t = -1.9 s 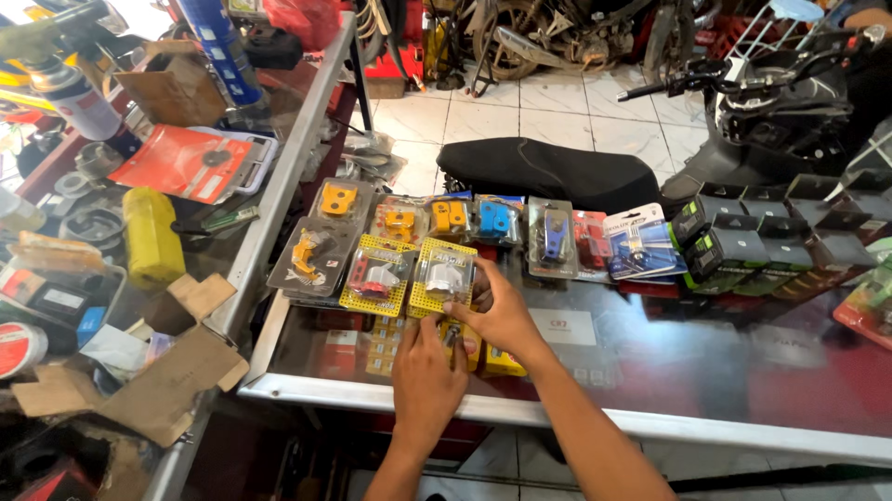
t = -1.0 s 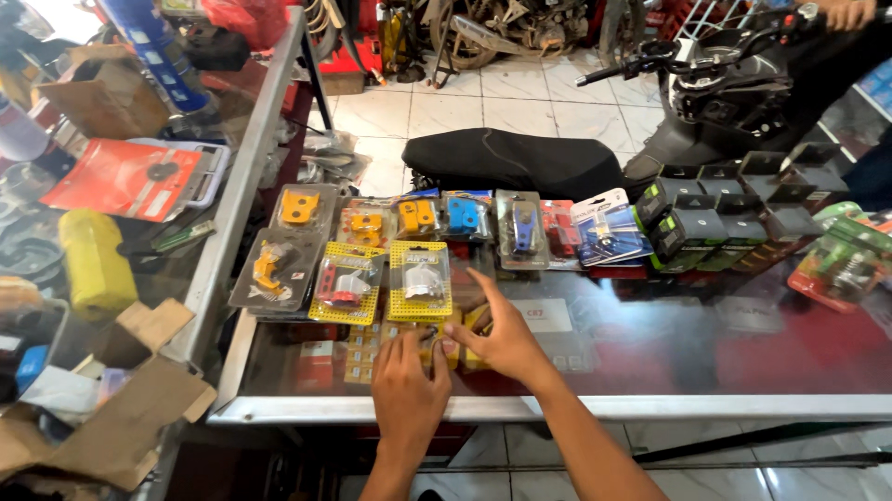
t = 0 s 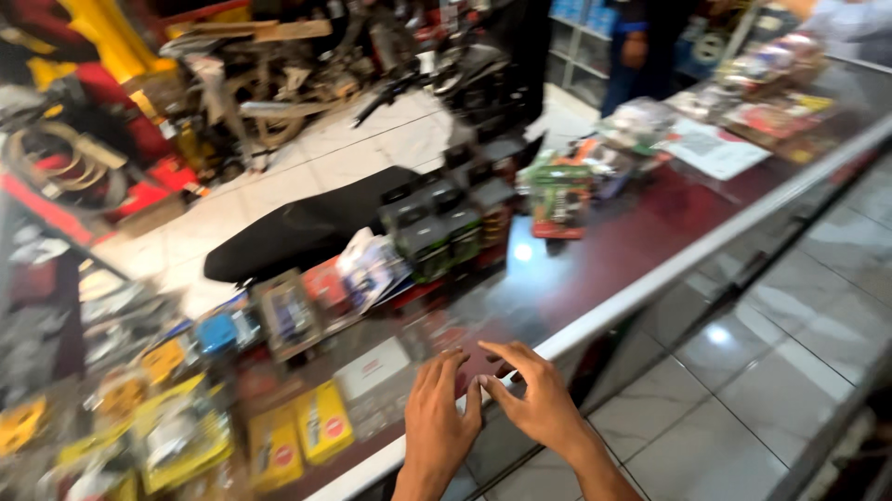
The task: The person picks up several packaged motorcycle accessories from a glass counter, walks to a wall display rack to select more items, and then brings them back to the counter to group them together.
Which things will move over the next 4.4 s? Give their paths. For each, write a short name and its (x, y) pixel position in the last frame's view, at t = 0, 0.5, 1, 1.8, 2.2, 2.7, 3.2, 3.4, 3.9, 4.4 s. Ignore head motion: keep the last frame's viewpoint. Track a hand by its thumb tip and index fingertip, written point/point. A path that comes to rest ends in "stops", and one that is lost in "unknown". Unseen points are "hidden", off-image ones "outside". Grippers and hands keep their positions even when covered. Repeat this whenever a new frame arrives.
left hand: (474, 383)/(465, 355) (721, 388)/(725, 355) outside outside outside outside outside outside unknown
right hand: (481, 380)/(482, 342) (731, 389)/(737, 356) outside outside outside outside outside unknown

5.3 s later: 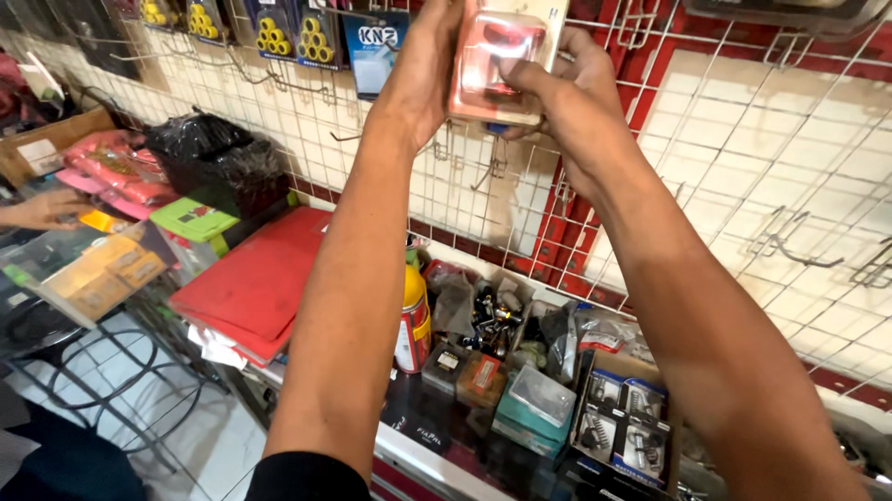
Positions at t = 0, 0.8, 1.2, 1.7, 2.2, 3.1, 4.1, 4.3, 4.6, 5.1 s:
cream and orange blister pack with red part: (505, 58) (413, 297) outside outside hidden hidden hidden hidden hidden hidden
left hand: outside/(499, 5) (414, 314)/(409, 271) outside outside unknown
right hand: (509, 65)/(527, 37) (436, 320)/(434, 250) outside outside unknown

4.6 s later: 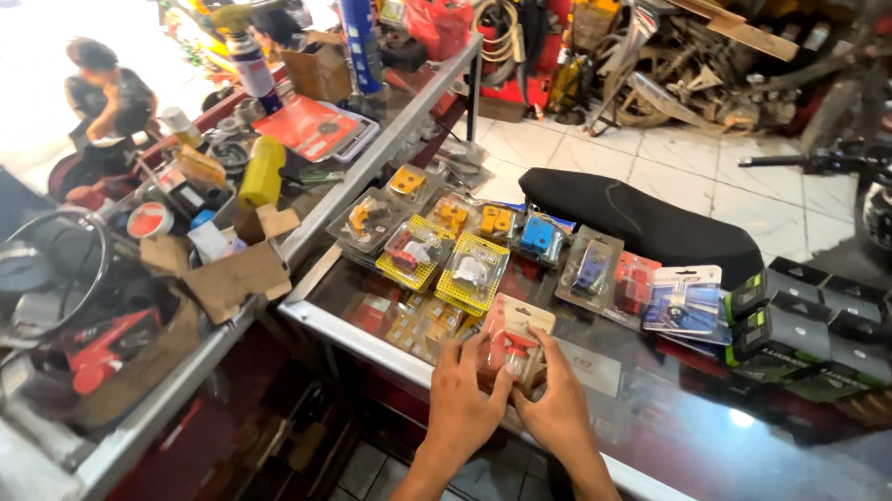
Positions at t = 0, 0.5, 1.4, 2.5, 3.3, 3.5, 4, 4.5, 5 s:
cream and orange blister pack with red part: (513, 341) (526, 338) (522, 310) (522, 308) (524, 306) (524, 305) (524, 303) (524, 303) hidden
left hand: (508, 370)/(485, 332) (508, 380)/(492, 335) (505, 357)/(489, 313) (504, 356)/(485, 314) (494, 294)/(465, 251) (493, 295)/(465, 251) (496, 303)/(460, 251) (601, 404)/(586, 354) outside
right hand: (507, 382)/(534, 326) (516, 372)/(551, 327) (513, 338)/(553, 295) (512, 332)/(554, 295) (514, 335)/(556, 296) (515, 335)/(557, 296) (517, 333)/(563, 294) (622, 433)/(650, 392) outside

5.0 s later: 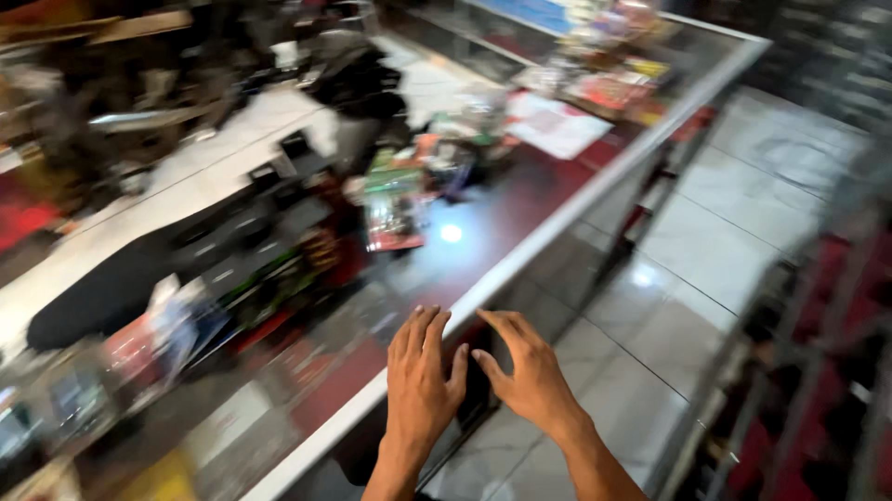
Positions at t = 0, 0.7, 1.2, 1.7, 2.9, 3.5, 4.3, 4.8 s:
left hand: (461, 349)/(444, 313) (735, 263)/(752, 250) (891, 241)/outside outside outside outside outside outside
right hand: (476, 354)/(479, 311) (763, 290)/(774, 271) outside outside outside outside outside outside

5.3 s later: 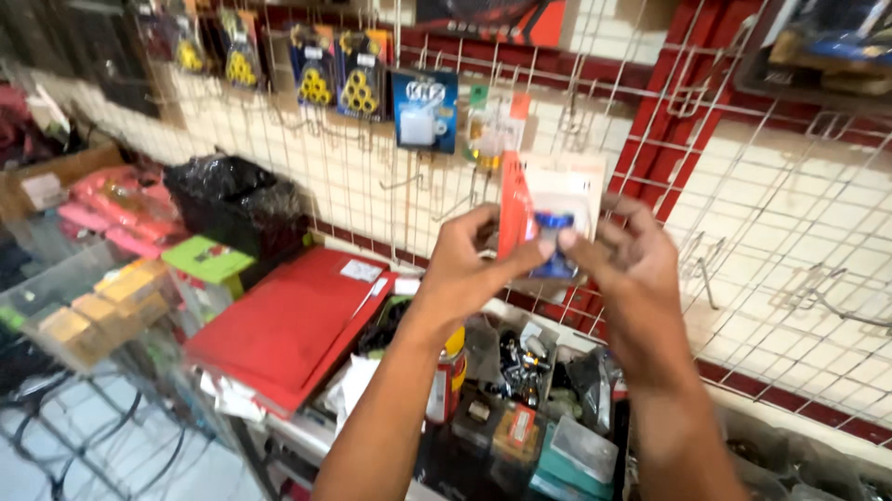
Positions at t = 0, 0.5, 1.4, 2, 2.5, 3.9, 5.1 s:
cream and orange blister pack with blue part: (551, 220) (504, 428) outside hidden hidden hidden hidden
left hand: (547, 250)/(539, 221) (506, 457)/(486, 425) outside unknown
right hand: (564, 235)/(590, 198) (515, 453)/(511, 412) outside unknown

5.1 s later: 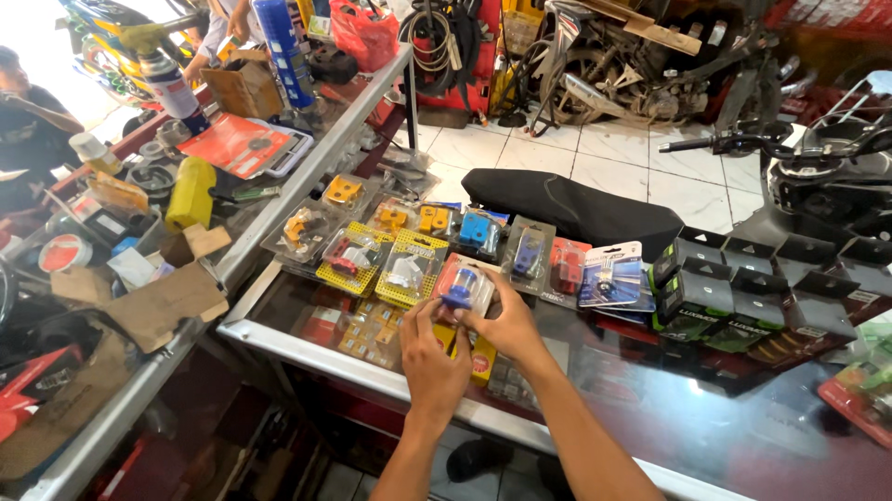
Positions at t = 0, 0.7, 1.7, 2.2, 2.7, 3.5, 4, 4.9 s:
left hand: (463, 329)/(438, 301) (464, 333)/(445, 303) (584, 388)/(569, 354) outside outside outside unknown
right hand: (456, 317)/(475, 272) (460, 320)/(486, 269) (586, 395)/(608, 350) outside outside unknown

